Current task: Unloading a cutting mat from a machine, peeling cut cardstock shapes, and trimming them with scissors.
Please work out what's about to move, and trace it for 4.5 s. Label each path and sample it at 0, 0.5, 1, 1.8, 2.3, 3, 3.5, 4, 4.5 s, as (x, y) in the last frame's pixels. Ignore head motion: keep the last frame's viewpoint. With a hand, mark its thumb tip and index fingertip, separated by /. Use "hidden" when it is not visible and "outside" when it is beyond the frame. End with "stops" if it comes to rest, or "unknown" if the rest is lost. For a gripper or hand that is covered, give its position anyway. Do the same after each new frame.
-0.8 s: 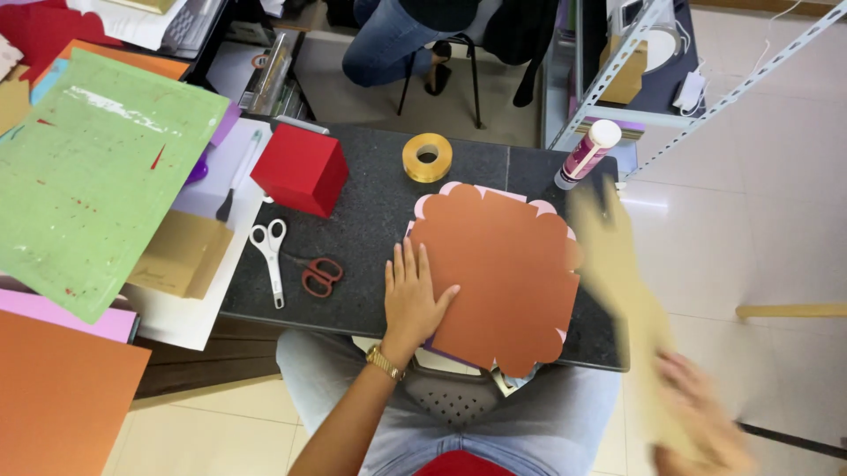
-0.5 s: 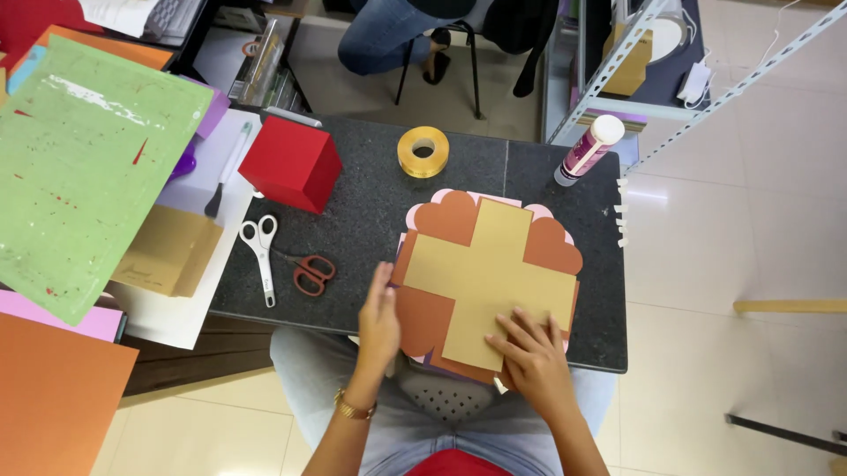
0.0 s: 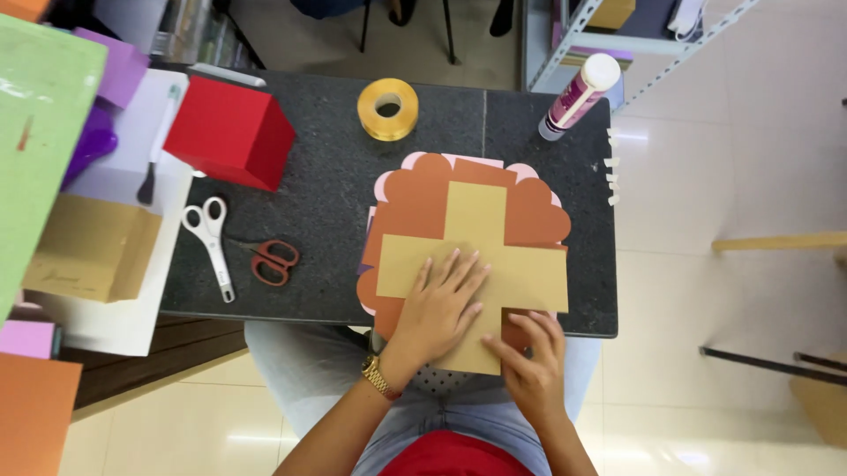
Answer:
left hand: (480, 305)/(486, 266) (487, 311)/(497, 272) (486, 311)/(502, 279) (436, 273)/(436, 242) (451, 284)/(451, 249) (448, 286)/(452, 249) (496, 297)/(493, 252) (490, 292)/(492, 251) (489, 292)/(492, 251)
right hand: (502, 342)/(491, 335) (540, 321)/(567, 290) (542, 298)/(544, 263) (452, 291)/(454, 253) (450, 294)/(452, 254) (496, 283)/(496, 256) (496, 280)/(496, 254) (516, 276)/(503, 255) (526, 273)/(499, 256)

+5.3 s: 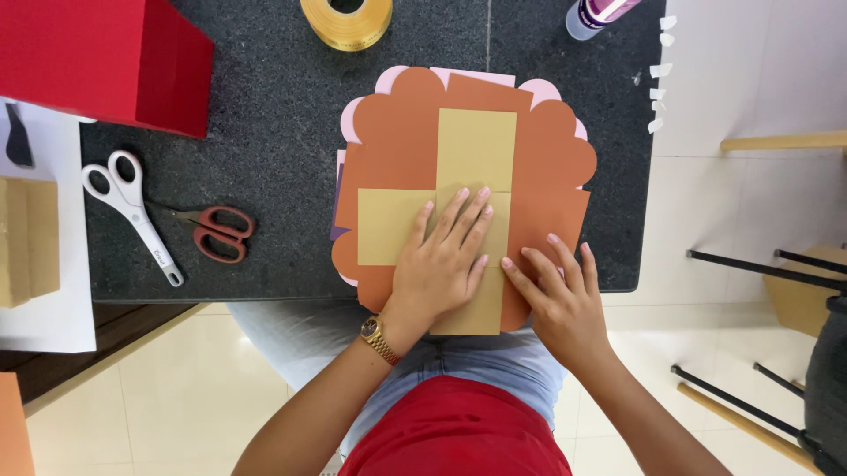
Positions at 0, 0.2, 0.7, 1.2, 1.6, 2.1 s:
right hand: (539, 282)/(504, 262) (520, 285)/(517, 257) (495, 289)/(504, 257) (504, 283)/(501, 254) (517, 306)/(503, 275) (507, 256)/(513, 258)

